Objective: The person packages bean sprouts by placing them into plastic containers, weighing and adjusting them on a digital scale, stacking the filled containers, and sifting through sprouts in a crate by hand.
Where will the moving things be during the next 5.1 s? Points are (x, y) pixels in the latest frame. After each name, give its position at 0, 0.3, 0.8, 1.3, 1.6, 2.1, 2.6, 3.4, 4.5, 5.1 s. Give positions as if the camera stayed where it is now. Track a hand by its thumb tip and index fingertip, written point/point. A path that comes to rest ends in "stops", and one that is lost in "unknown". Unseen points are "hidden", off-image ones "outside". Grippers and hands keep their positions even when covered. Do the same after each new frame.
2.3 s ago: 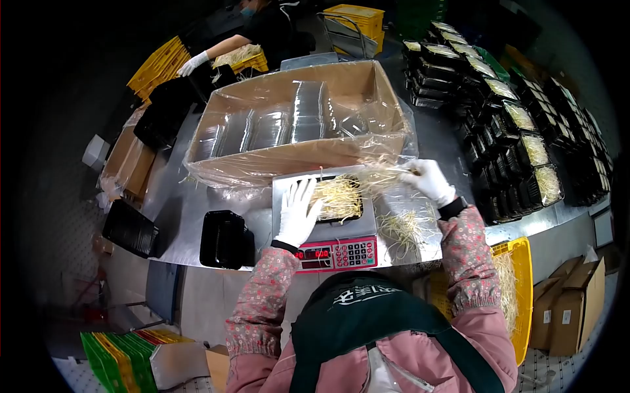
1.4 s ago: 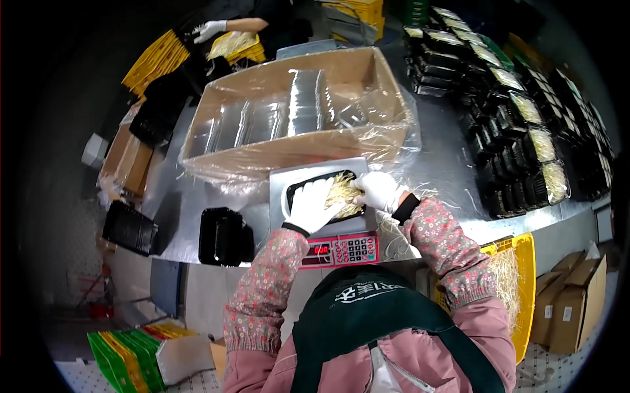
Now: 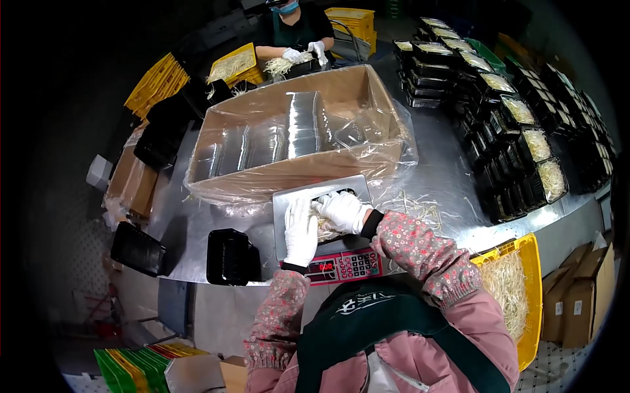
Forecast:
clear plastic lid: hidden hidden hidden hidden hidden hidden (325, 185) (330, 216) (324, 218) (321, 214)
left hand: (313, 218)/(306, 198) (319, 222)/(317, 205) (327, 223)/(320, 196) (326, 236)/(307, 199) (328, 219)/(322, 199) (337, 215)/(331, 201) (270, 193)/(276, 180) (301, 214)/(296, 207) (292, 211)/(293, 208) (302, 240)/(300, 240)
right hand: (322, 220)/(321, 206) (368, 201)/(369, 199) (368, 222)/(366, 188) (411, 188)/(416, 186) (341, 214)/(344, 186) (327, 217)/(330, 189) (367, 140)/(353, 125) (355, 193)/(360, 190) (342, 193)/(345, 193) (354, 222)/(361, 217)

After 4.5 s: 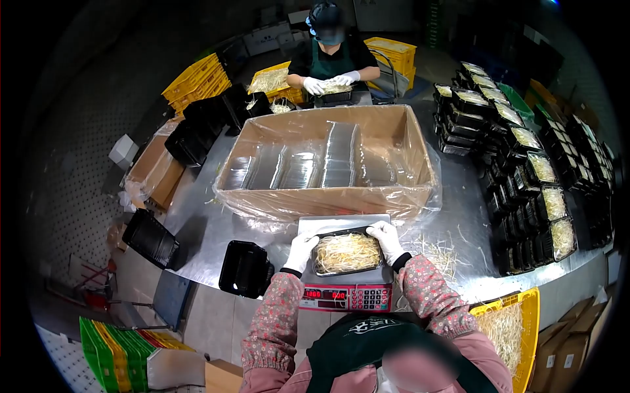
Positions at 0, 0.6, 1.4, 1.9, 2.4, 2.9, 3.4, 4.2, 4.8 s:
black plastic tray: (346, 253) (346, 248) (356, 258) (467, 210) (471, 176) stops
black plastic tray: (244, 268) (244, 268) (244, 268) (244, 268) (244, 268) (245, 266) (243, 261) (462, 263) (467, 273)
clear plastic lid: (346, 251) (345, 247) (358, 257) (469, 209) (472, 176) stops
left hand: (317, 238)/(318, 235) (323, 267)/(320, 267) (341, 270)/(349, 278) (372, 273)/(379, 283) (357, 278)/(363, 283) (247, 267)/(241, 271) (243, 266)/(239, 269) (455, 277)/(459, 273) (449, 256)/(444, 242)
right hand: (368, 229)/(370, 230) (374, 259)/(381, 254) (353, 241)/(351, 229) (476, 217)/(475, 217) (469, 183)/(474, 189) (468, 241)/(470, 235) (448, 280)/(448, 274) (476, 360)/(502, 358) (485, 349)/(513, 334)

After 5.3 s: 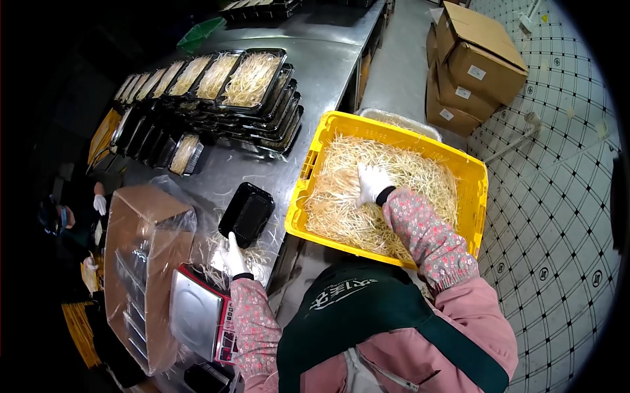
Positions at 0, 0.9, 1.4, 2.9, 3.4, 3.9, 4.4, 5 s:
black plastic tray: (246, 214) (196, 250) (177, 314) (173, 316) (174, 319) (177, 311) (171, 314) (173, 315)
handful of bean sprouts: (349, 184) (268, 209) (176, 315) (173, 317) (177, 312) (175, 308) (171, 314) (173, 315)
left hand: (231, 233)/(223, 237) (184, 255)/(170, 245) (177, 321)/(171, 311) (167, 350)/(156, 347) (183, 320)/(160, 316) (190, 314)/(168, 315) (193, 328)/(156, 325) (189, 335)/(156, 331)
right hand: (359, 207)/(363, 165) (292, 222)/(284, 183) (181, 316)/(167, 315) (205, 251)/(203, 242) (190, 294)/(174, 288) (168, 275)/(169, 274) (181, 276)/(158, 265) (200, 229)/(197, 221)

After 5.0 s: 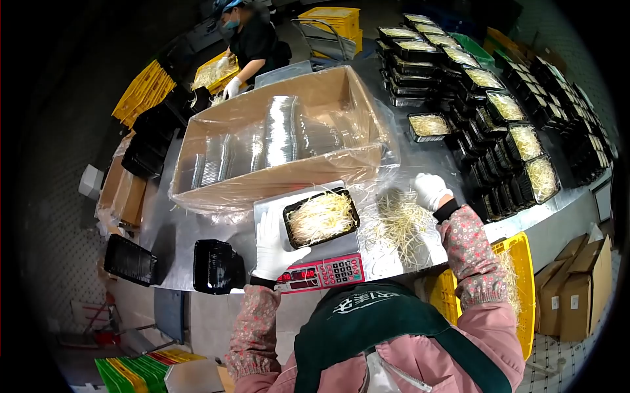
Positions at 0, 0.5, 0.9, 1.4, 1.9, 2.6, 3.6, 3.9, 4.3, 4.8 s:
clear plastic lid: hidden hidden hidden hidden hidden hidden hidden hidden (246, 200) (294, 204)
left hand: (305, 246)/(281, 206) (329, 220)/(320, 199) (328, 237)/(305, 196) (251, 230)/(235, 219) (337, 219)/(324, 202) (341, 223)/(322, 196) (292, 178)/(295, 163) (299, 187)/(294, 172) (234, 219)/(226, 213) (262, 227)/(260, 213)
right hand: (412, 195)/(416, 187) (310, 214)/(322, 203) (355, 172)/(368, 144) (363, 174)/(367, 156) (315, 192)/(316, 177) (354, 127)/(361, 130) (322, 197)/(322, 188) (322, 194)/(322, 188) (333, 127)/(334, 122) (315, 181)/(302, 152)

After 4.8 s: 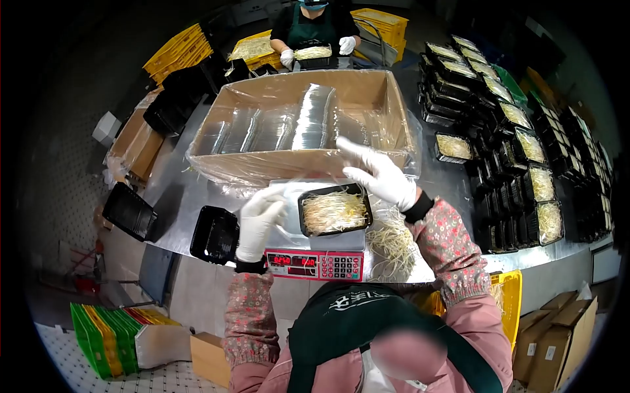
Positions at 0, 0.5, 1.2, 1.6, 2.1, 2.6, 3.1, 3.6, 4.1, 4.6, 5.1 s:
black plastic tray: (336, 210) (336, 210) (335, 213) (334, 215) (335, 215) (330, 208) (329, 206) (394, 226) (462, 139) stops
clear plastic lid: (317, 189) (336, 207) (335, 211) (334, 213) (335, 214) (330, 207) (329, 205) (395, 225) (463, 138) stops
handful of bean sprouts: (335, 211) (336, 212) (335, 215) (334, 217) (335, 215) (331, 209) (323, 210) (395, 226) (463, 139) stops
left hand: (280, 204)/(281, 190) (307, 194)/(302, 180) (307, 201)/(307, 196) (307, 201)/(306, 196) (300, 231)/(300, 231) (301, 228)/(301, 229) (326, 223)/(341, 230) (324, 212)/(321, 205) (413, 246)/(420, 226) (295, 223)/(287, 208) (219, 244)/(215, 247)
right hand: (345, 171)/(339, 140) (362, 189)/(365, 185) (363, 188)/(364, 188) (355, 192)/(357, 196) (370, 225)/(373, 226) (363, 218)/(367, 221) (305, 204)/(312, 176) (412, 217)/(407, 216) (461, 146)/(462, 148) (456, 151)/(452, 157) (433, 189)/(430, 188)

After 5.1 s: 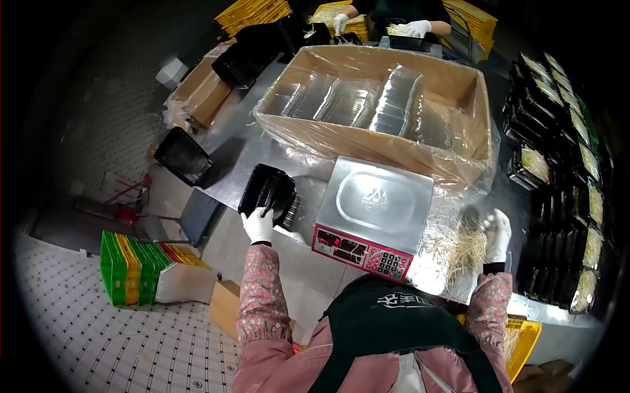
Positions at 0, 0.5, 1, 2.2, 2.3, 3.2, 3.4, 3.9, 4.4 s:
black plastic tray: (266, 194) (239, 156) (479, 209) (485, 250) stops
left hand: (270, 209)/(266, 210) (243, 173)/(247, 180) (461, 233)/(464, 220) outside outside outside outside outside (489, 383)/(508, 369)
right hand: (498, 213)/(496, 210) (353, 207)/(364, 186) (427, 272)/(449, 260) outside outside outside outside outside (491, 389)/outside

